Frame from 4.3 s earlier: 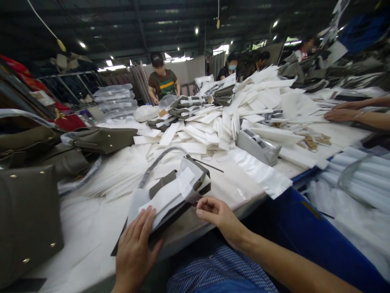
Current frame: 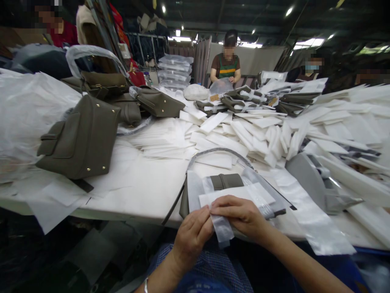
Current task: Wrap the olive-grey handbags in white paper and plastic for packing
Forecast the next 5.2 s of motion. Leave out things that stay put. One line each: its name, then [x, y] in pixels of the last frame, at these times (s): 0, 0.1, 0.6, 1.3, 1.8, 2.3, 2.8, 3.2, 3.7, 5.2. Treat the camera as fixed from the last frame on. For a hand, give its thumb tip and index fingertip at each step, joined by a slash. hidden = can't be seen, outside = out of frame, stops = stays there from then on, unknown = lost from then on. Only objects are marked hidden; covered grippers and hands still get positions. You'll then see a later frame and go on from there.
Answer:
translucent plastic wrapping strip: [221, 226] [220, 230] [220, 228] [213, 216] [211, 215] [210, 213] [209, 219] [210, 227] [210, 229] [202, 228]
left hand: [211, 228]/[215, 219] [210, 228]/[214, 220] [212, 227]/[219, 215] [205, 212]/[214, 204] [207, 214]/[214, 203] [206, 214]/[212, 203] [206, 214]/[213, 201] [208, 215]/[215, 201] [207, 213]/[215, 202] [204, 211]/[213, 204]
right hand: [221, 218]/[211, 214] [225, 220]/[213, 217] [226, 221]/[219, 213] [204, 174]/[202, 176] [211, 179]/[199, 172] [217, 223]/[209, 221] [217, 233]/[211, 231] [223, 237]/[215, 233] [223, 240]/[213, 234] [211, 179]/[213, 180]

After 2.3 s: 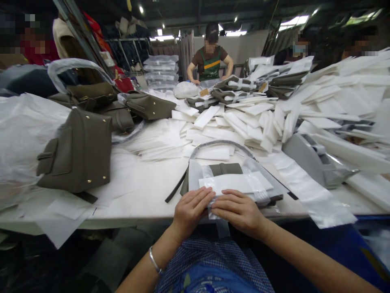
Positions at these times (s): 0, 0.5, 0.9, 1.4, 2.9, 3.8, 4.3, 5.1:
olive-grey handbag wrapped in white paper: [229, 182] [227, 183] [229, 184] [232, 184] [222, 187] [229, 185] [230, 186] [228, 181]
translucent plastic wrapping strip: [214, 205] [214, 212] [217, 219] [220, 221] [207, 220] [206, 223] [209, 236] [212, 199]
right hand: [219, 212]/[211, 212] [220, 222]/[214, 221] [227, 224]/[219, 223] [229, 228]/[218, 224] [210, 172]/[213, 173] [225, 231]/[210, 226] [219, 239]/[207, 237] [213, 188]/[212, 193]

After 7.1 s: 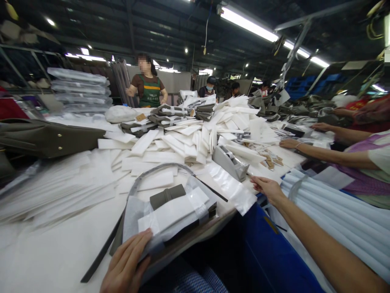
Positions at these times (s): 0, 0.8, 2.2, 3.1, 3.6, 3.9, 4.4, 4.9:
olive-grey handbag wrapped in white paper: [171, 212] [168, 213] [160, 218] [163, 211] [163, 214] [168, 215] [169, 215] [172, 212]
translucent plastic wrapping strip: [152, 230] [150, 231] [147, 237] [144, 227] [146, 227] [149, 222] [149, 225] [154, 230]
left hand: [145, 252]/[150, 235] [142, 252]/[150, 235] [139, 253]/[146, 233] [142, 252]/[153, 235] [142, 252]/[152, 240] [146, 248]/[154, 227] [148, 250]/[158, 235] [118, 228]/[121, 215]
right hand: [251, 176]/[251, 179] [233, 204]/[227, 203] [147, 230]/[154, 216] [143, 198]/[150, 194] [145, 220]/[139, 199] [145, 218]/[139, 200] [145, 210]/[141, 200] [191, 184]/[189, 176]

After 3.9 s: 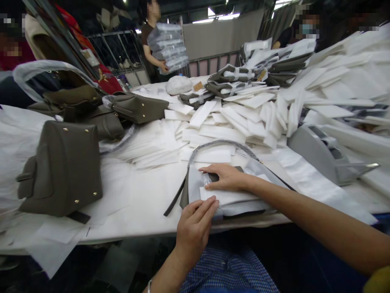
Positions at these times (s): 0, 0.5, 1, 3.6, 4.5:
olive-grey handbag wrapped in white paper: [230, 195] [228, 193] [230, 189] [232, 176] [214, 186]
translucent plastic wrapping strip: [211, 195] [213, 198] [214, 203] hidden hidden
brown hang tag with string: hidden hidden hidden outside [309, 189]
left hand: [208, 215]/[218, 202] [211, 218]/[221, 211] [187, 190]/[188, 180] [369, 166]/[362, 136] [350, 213]/[317, 195]
right hand: [206, 188]/[199, 171] [206, 182]/[201, 172] [260, 170]/[256, 160] outside [372, 220]/[325, 192]

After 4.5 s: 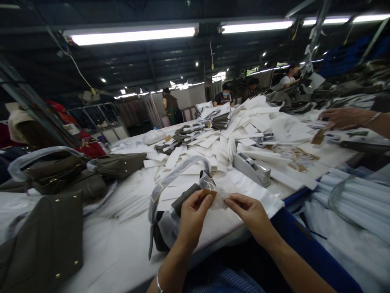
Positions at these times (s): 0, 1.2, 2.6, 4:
brown hang tag with string: [210, 194] [232, 207] [239, 219] hidden
left hand: [213, 198]/[214, 195] [237, 216]/[229, 198] [230, 201]/[226, 191] [144, 200]/[147, 192]
right hand: [229, 199]/[223, 193] [245, 193]/[243, 187] [249, 191]/[247, 186] [188, 207]/[186, 213]

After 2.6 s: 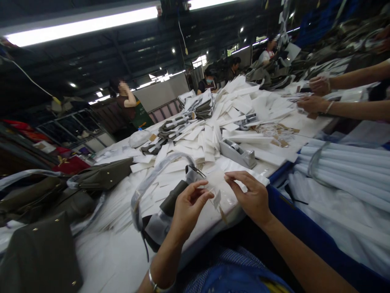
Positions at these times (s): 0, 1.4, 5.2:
left hand: [210, 193]/[207, 184] [119, 213]/[122, 203] [120, 189]/[139, 190]
right hand: [228, 180]/[225, 176] [169, 209]/[170, 214] unknown

